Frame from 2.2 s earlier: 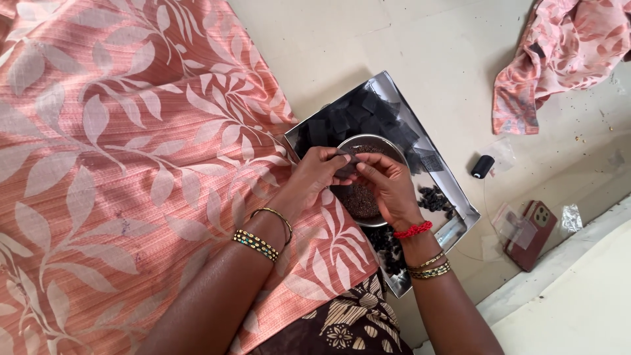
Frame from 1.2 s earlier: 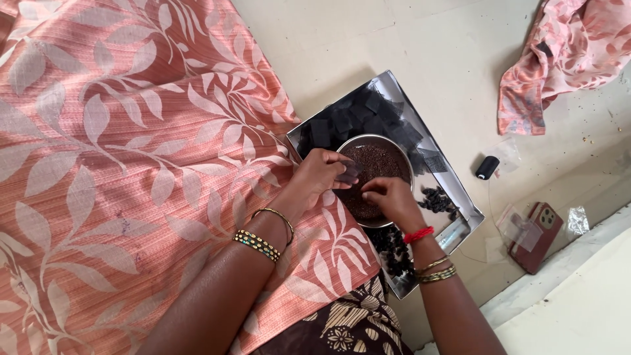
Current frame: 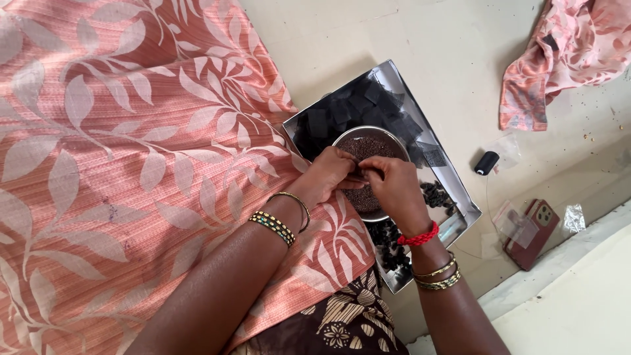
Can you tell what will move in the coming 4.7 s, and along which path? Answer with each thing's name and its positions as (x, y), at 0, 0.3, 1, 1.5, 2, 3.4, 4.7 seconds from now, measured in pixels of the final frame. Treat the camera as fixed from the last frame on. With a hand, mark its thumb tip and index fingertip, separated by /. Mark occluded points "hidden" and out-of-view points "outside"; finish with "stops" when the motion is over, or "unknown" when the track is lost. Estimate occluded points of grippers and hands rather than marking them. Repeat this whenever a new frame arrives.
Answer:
right hand: (368, 170)/(361, 161) (384, 166)/(380, 159) (375, 170)/(373, 164) (370, 165)/(370, 164) (389, 171)/(383, 166) (384, 169)/(382, 163) (381, 172)/(374, 160)

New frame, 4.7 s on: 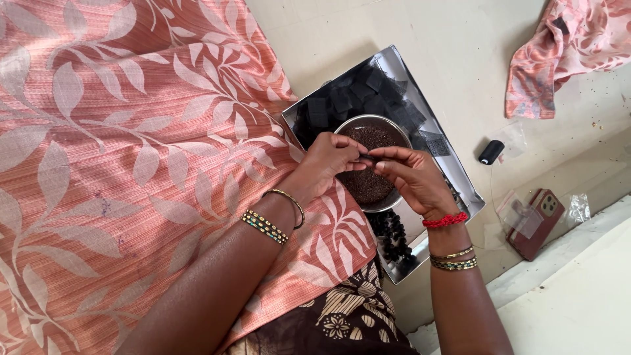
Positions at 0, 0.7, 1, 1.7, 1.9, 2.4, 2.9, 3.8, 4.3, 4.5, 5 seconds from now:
small black sheer fabric piece: (368, 158) (378, 149) (374, 149) (373, 153) (378, 155) (385, 154) (378, 157) (389, 158) stops
left hand: (360, 151)/(364, 153) (371, 148)/(374, 144) (366, 144)/(371, 144) (369, 158)/(373, 148) (376, 160)/(377, 144) (380, 153)/(379, 141) (379, 148)/(379, 140) (387, 159)/(391, 153) (381, 164)/(388, 153) (380, 167)/(386, 158) (384, 154)/(387, 155)
right hand: (382, 164)/(375, 152) (388, 152)/(384, 145) (386, 155)/(382, 146) (377, 157)/(373, 150) (381, 158)/(377, 153) (392, 157)/(389, 150) (385, 159)/(382, 152) (391, 158)/(390, 155) (398, 155)/(394, 157) (397, 156)/(393, 158) (390, 162)/(390, 157)

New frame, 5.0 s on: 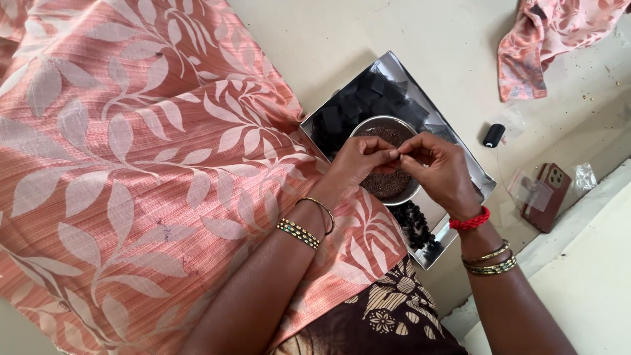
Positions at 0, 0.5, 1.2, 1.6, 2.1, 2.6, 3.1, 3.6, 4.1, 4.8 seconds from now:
left hand: (395, 152)/(397, 153) (399, 161)/(399, 156) (391, 155)/(392, 155) (386, 158)/(396, 154) (387, 144)/(389, 154) (392, 164)/(393, 157) (386, 153)/(388, 152) (388, 157)/(389, 155) (390, 159)/(397, 134) (385, 163)/(386, 159)
right hand: (402, 159)/(401, 154) (408, 154)/(410, 151) (398, 155)/(399, 152) (401, 153)/(402, 149) (396, 156)/(400, 149) (405, 153)/(410, 146) (394, 160)/(391, 154) (394, 158)/(398, 156) (403, 152)/(404, 138) (395, 160)/(402, 149)

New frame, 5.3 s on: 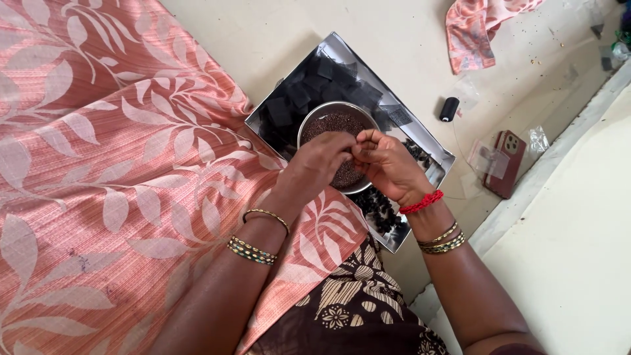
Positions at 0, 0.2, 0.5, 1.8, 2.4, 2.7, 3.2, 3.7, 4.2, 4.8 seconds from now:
small black sheer fabric piece: (354, 151) (369, 146) (410, 145) hidden hidden hidden hidden hidden hidden hidden
small black sheer fabric piece: hidden hidden hidden (333, 87) (339, 107) (315, 130) (314, 136) (314, 140) (315, 143) (318, 145)
left hand: (348, 156)/(352, 144) (342, 152)/(335, 130) (332, 147)/(329, 137) (329, 161)/(328, 156) (315, 123)/(305, 112) (313, 128)/(316, 128) (309, 135)/(315, 132) (308, 138)/(315, 134) (312, 141)/(321, 140) (315, 141)/(322, 140)
right hand: (358, 147)/(357, 138) (370, 144)/(375, 133) (411, 142)/(419, 135) (331, 92)/(332, 84) (350, 96)/(344, 94) (327, 123)/(322, 120) (345, 165)/(341, 158) (344, 163)/(341, 157) (323, 141)/(318, 138) (326, 141)/(322, 136)

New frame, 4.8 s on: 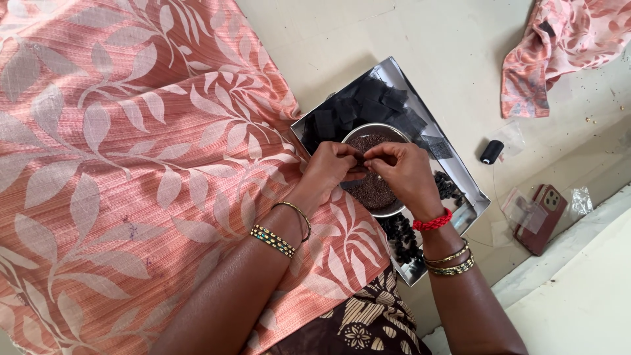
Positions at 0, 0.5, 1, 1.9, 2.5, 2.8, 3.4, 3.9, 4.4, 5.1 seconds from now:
small black sheer fabric piece: (361, 162) (365, 160) (364, 164) (366, 162) (365, 164) (363, 164) (373, 160) (377, 157) (371, 159) (376, 161)
left hand: (357, 158)/(364, 158) (359, 157)/(366, 158) (361, 159)/(363, 160) (362, 159)/(365, 158) (361, 159)/(365, 159) (361, 156)/(363, 158) (367, 151)/(372, 153) (370, 153)/(373, 149) (368, 158)/(366, 151) (374, 157)/(374, 148)
right hand: (372, 160)/(369, 154) (378, 164)/(375, 157) (373, 163)/(372, 159) (378, 161)/(375, 156) (378, 164)/(374, 158) (376, 168)/(370, 159) (386, 159)/(381, 155) (390, 156)/(385, 153) (373, 160)/(370, 153) (384, 162)/(382, 157)

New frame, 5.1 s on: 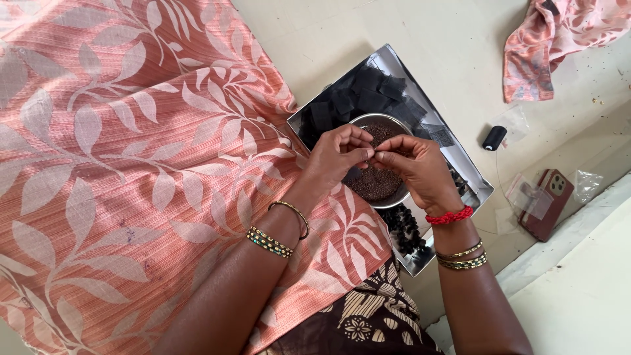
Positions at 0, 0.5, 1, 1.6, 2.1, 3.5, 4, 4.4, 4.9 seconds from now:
small black sheer fabric piece: (374, 154) (373, 155) (375, 150) (376, 152) (381, 150) (374, 149) (378, 150) (375, 156) (417, 163)
left hand: (371, 150)/(371, 141) (369, 153)/(370, 154) (365, 145)/(372, 145) (372, 157)/(373, 154) (377, 151)/(378, 137) (371, 149)/(373, 150) (370, 140)/(372, 133) (370, 157)/(373, 154) (368, 153)/(363, 134)
right hand: (382, 154)/(380, 149) (375, 161)/(371, 144) (385, 153)/(380, 146) (380, 153)/(377, 151) (389, 151)/(384, 148) (377, 151)/(376, 148) (381, 149)/(381, 145) (379, 157)/(378, 153) (419, 160)/(417, 157)

